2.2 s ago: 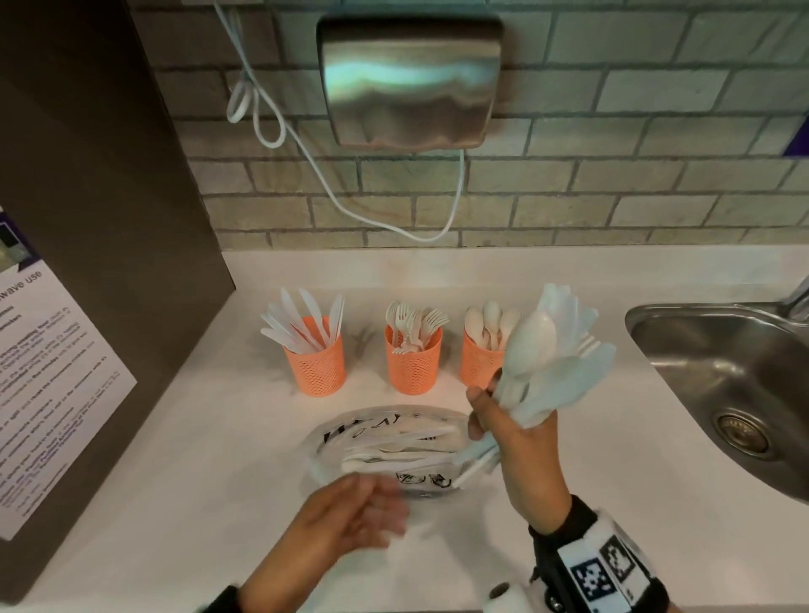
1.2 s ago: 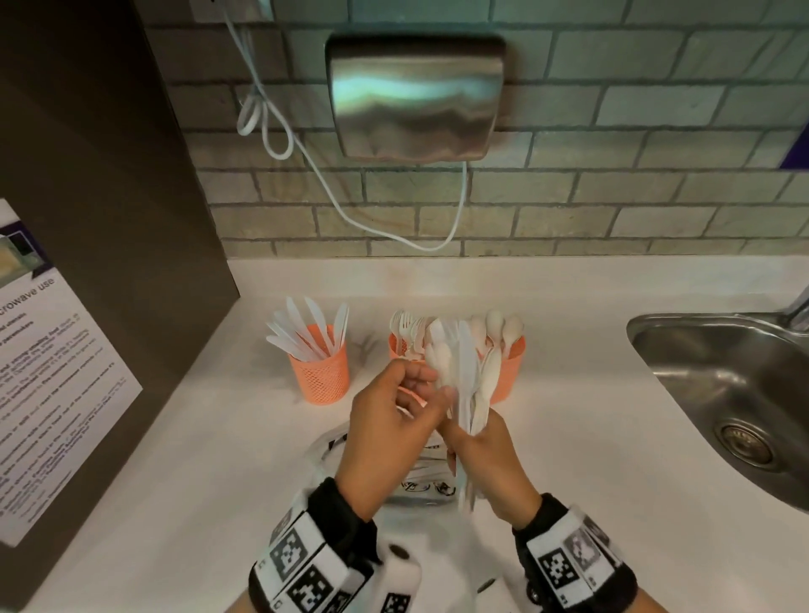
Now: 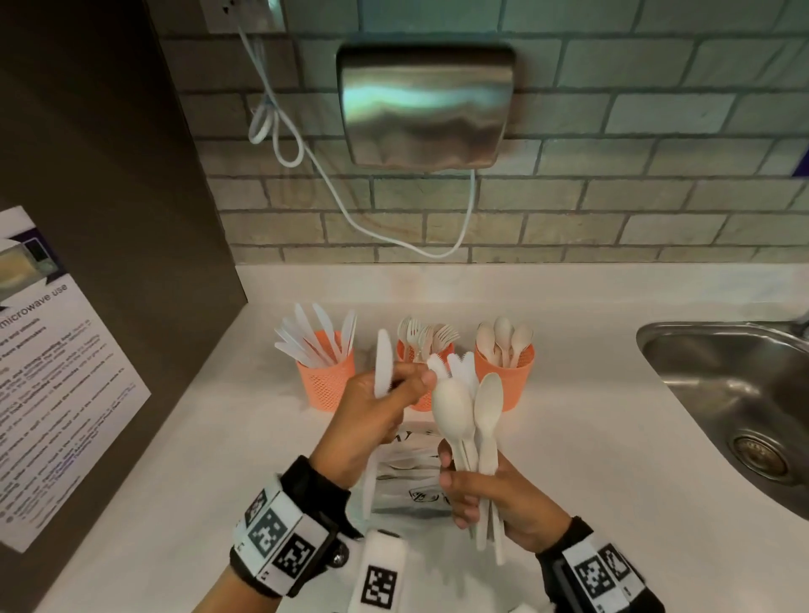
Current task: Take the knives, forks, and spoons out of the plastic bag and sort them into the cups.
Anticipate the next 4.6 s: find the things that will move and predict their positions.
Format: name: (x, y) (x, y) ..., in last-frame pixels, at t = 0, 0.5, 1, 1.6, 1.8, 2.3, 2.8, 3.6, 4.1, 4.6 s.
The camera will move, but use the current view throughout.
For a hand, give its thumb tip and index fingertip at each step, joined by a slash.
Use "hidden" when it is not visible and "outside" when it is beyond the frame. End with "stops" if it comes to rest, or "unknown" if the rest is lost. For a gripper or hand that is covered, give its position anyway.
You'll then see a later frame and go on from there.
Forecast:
bunch of white plastic cutlery: (473, 445) (466, 457) (466, 463) (464, 465) (463, 464) (459, 468) (480, 446) (493, 421) (490, 421) (483, 411)
bunch of white plastic knives: (378, 411) (385, 388) (319, 340) (366, 377) (388, 387) (387, 392) (301, 276) hidden hidden hidden
left hand: (430, 372)/(433, 382) (414, 353)/(423, 360) (304, 295)/(328, 303) (406, 353)/(405, 368) (431, 373)/(437, 380) (410, 361)/(430, 380) (311, 265)/(322, 264) (339, 309)/(326, 265) (339, 302)/(337, 300) (337, 332)/(332, 297)
right hand: (438, 484)/(441, 464) (432, 490)/(432, 474) (436, 495)/(435, 479) (440, 498)/(432, 482) (437, 495)/(431, 478) (434, 501)/(429, 488) (450, 471)/(455, 465) (458, 431)/(468, 436) (457, 432)/(465, 436) (453, 414)/(470, 431)

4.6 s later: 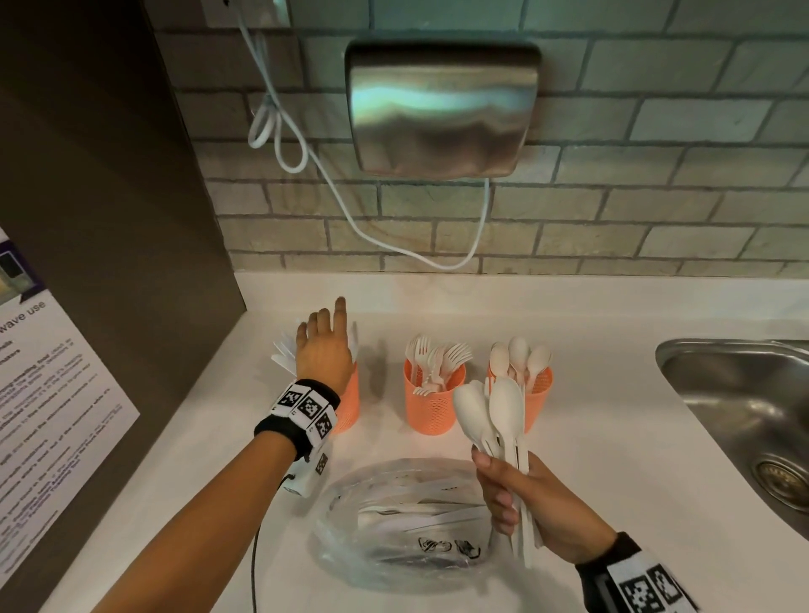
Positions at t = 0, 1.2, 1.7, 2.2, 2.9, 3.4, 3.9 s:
bunch of white plastic cutlery: (504, 455) (475, 482) (471, 488) (490, 484) (531, 499) (543, 493) (553, 487)
bunch of white plastic forks: hidden (437, 407) (428, 422) (448, 412) (406, 439) (436, 423) (398, 326)
left hand: (340, 350)/(335, 312) (438, 386)/(442, 377) (409, 350)/(437, 362) (430, 363)/(472, 378) (451, 426)/(459, 428) (488, 417)/(484, 409) (399, 288)/(413, 314)
right hand: (470, 457)/(490, 478) (453, 492)/(442, 476) (456, 509)/(449, 479) (480, 498)/(487, 457) (482, 447)/(477, 495) unknown

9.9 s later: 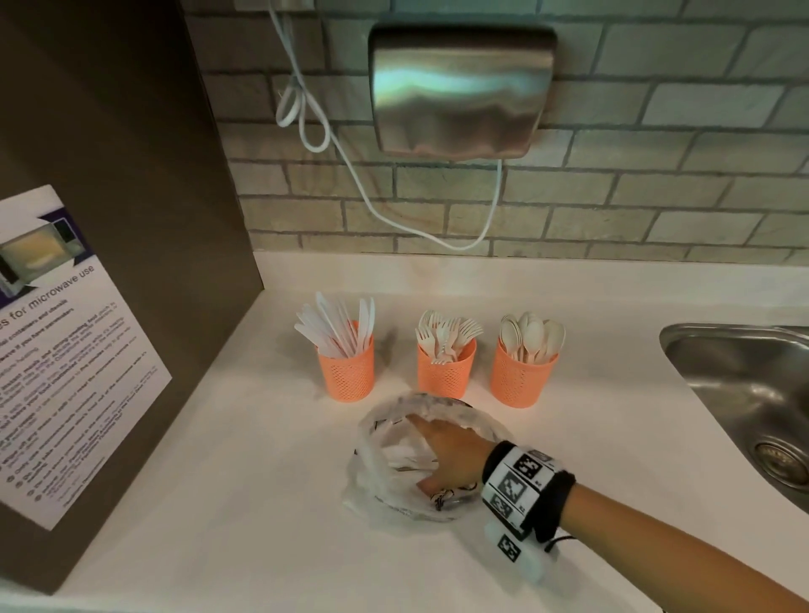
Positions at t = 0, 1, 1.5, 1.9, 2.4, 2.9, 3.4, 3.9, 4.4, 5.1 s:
bunch of white plastic cutlery: hidden hidden hidden hidden (421, 462) (468, 386) (584, 375) hidden hidden hidden
clear printed plastic bag: hidden hidden hidden hidden (416, 478) (422, 464) (433, 465) stops

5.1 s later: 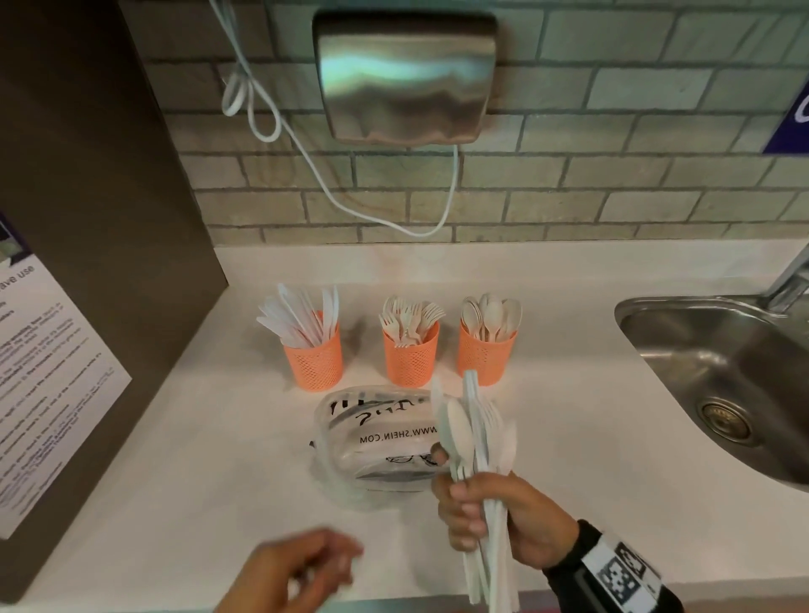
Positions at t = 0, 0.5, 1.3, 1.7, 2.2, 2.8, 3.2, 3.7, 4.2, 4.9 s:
bunch of white plastic cutlery: hidden (471, 477) (464, 464) (460, 454) (455, 458) (461, 463) (465, 458) (468, 435) (470, 412) (486, 389)
bunch of white plastic knives: hidden hidden (337, 327) (397, 371) (405, 366) (397, 344) (389, 340) (345, 352) (302, 314) (309, 313)

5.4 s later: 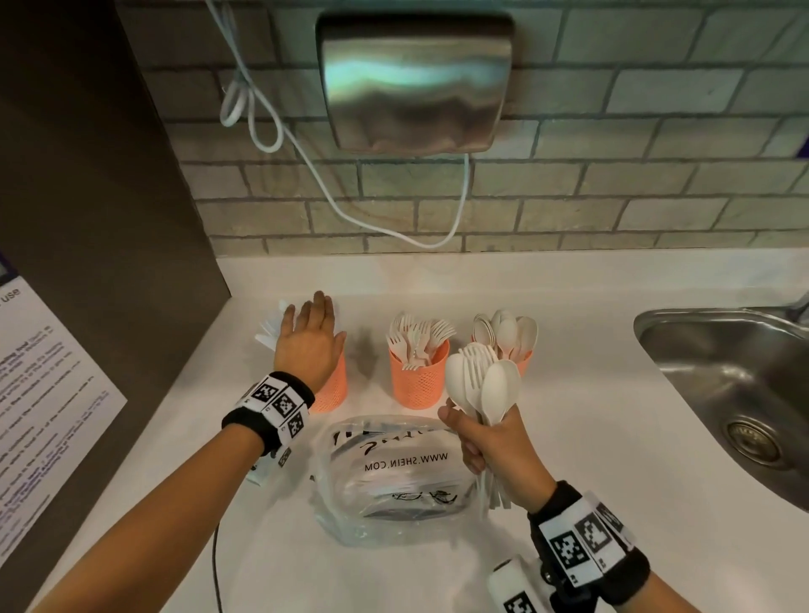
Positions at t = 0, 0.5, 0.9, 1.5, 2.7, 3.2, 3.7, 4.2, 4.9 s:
bunch of white plastic cutlery: (485, 417) (475, 421) (460, 418) (466, 435) (465, 443) (464, 441) (463, 438) (493, 462) hidden
bunch of white plastic forks: hidden hidden hidden (417, 366) (413, 382) (395, 362) (406, 361) (339, 302) (428, 391)
left hand: (336, 343)/(321, 311) (408, 332)/(402, 310) (455, 391)/(443, 341) (406, 326)/(408, 322) (455, 392)/(445, 398) (417, 334)/(427, 346) (442, 349)/(450, 348) (345, 267)/(364, 278) (498, 405)/(491, 399)
right hand: (440, 410)/(453, 416) (435, 412)/(454, 419) (421, 417)/(418, 398) (424, 427)/(435, 434) (424, 447)/(431, 414) (433, 446)/(435, 423) (429, 446)/(442, 452) (464, 422)/(475, 446) unknown

